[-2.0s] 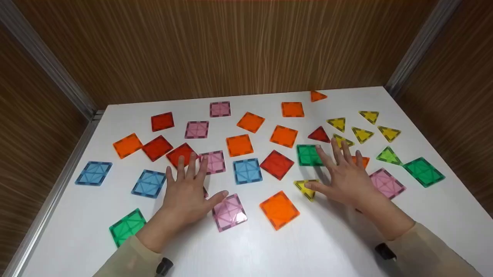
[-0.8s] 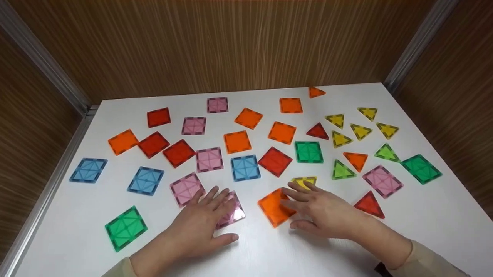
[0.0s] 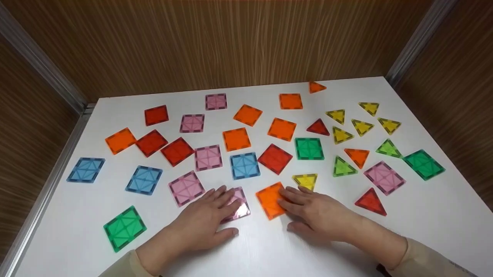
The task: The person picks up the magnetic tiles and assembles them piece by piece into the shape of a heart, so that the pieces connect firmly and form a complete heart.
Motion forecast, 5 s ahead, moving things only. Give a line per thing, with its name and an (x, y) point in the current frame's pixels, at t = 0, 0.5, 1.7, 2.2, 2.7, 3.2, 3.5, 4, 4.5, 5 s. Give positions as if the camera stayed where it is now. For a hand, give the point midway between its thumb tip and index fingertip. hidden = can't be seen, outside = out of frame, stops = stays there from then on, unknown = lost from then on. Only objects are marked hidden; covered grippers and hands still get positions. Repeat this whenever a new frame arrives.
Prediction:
red square tile: (275, 158) (275, 158) (275, 158) (275, 158) (273, 160) (265, 173) stops
blue square tile: (245, 165) (245, 165) (245, 165) (245, 165) (245, 165) (238, 174) stops
right hand: (286, 213) (284, 212) (279, 215) (281, 185) (279, 170) (274, 179) (276, 188) stops

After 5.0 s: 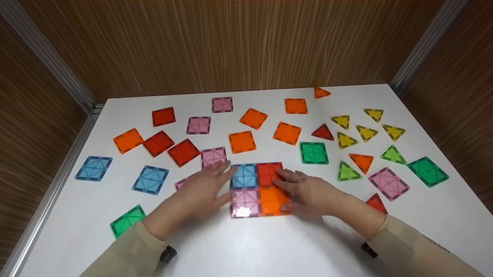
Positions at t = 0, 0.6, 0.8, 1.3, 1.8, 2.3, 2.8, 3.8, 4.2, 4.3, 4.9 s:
pink square tile: (213, 158) (214, 159) (215, 159) (219, 156) (230, 153) (247, 155) (271, 154) stops
left hand: (240, 180) (220, 159) (219, 159) (223, 157) (235, 150) (250, 151) (273, 149) (272, 147) (265, 138) (257, 135) (251, 139)

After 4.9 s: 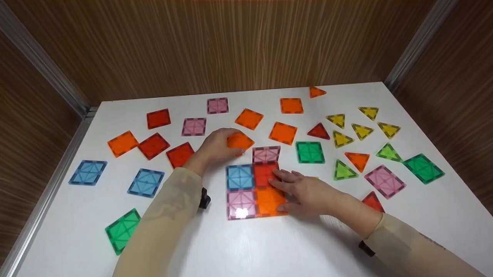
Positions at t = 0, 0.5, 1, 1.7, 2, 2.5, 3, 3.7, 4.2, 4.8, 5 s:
orange square tile: (240, 142) (238, 144) (235, 151) (238, 155) (240, 156) (239, 155) (239, 155) (239, 156) (241, 156) (237, 154) (237, 150)
left hand: (246, 139) (243, 138) (241, 142) (244, 147) (245, 149) (243, 149) (240, 150) (239, 150) (241, 151) (238, 146) (238, 144)

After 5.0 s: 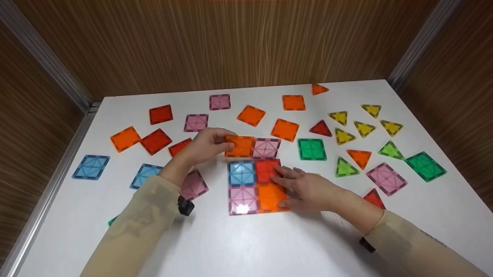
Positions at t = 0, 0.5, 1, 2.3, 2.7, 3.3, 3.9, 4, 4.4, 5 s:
left hand: (241, 140) (242, 146) (241, 143) (237, 146) (236, 146) (236, 146) (230, 146) (225, 147) (205, 172) (209, 175)
right hand: (279, 189) (279, 189) (279, 189) (279, 188) (286, 156) (283, 143) stops

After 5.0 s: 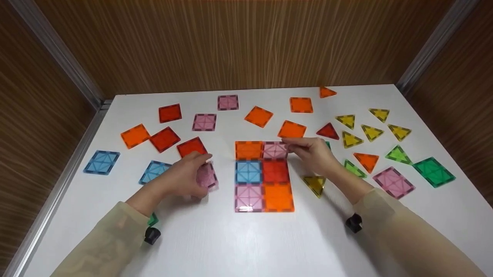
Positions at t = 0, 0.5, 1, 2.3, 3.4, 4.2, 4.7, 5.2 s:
pink square tile: (206, 178) (231, 161) stops
red square tile: (192, 148) (192, 148) (192, 148) (193, 149) (201, 156) (226, 186) (233, 188) (234, 188)
left hand: (215, 174) (239, 158) (241, 159) (204, 142) (212, 149) (232, 183) (238, 184) (239, 180)

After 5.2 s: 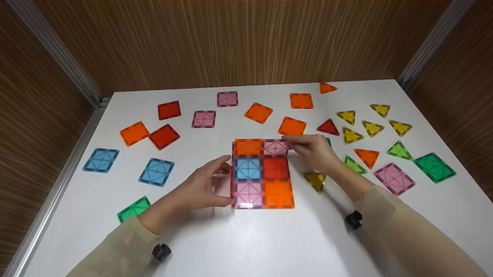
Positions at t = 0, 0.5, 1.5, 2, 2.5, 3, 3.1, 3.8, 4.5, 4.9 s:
blue square tile: (156, 172) (156, 172) (156, 172) (157, 172) (179, 185) (225, 215) (234, 212) (252, 201) stops
left hand: (239, 177) (241, 171) (190, 149) (165, 169) (188, 180) (232, 213) (241, 211) (260, 198) (259, 200) (259, 204)

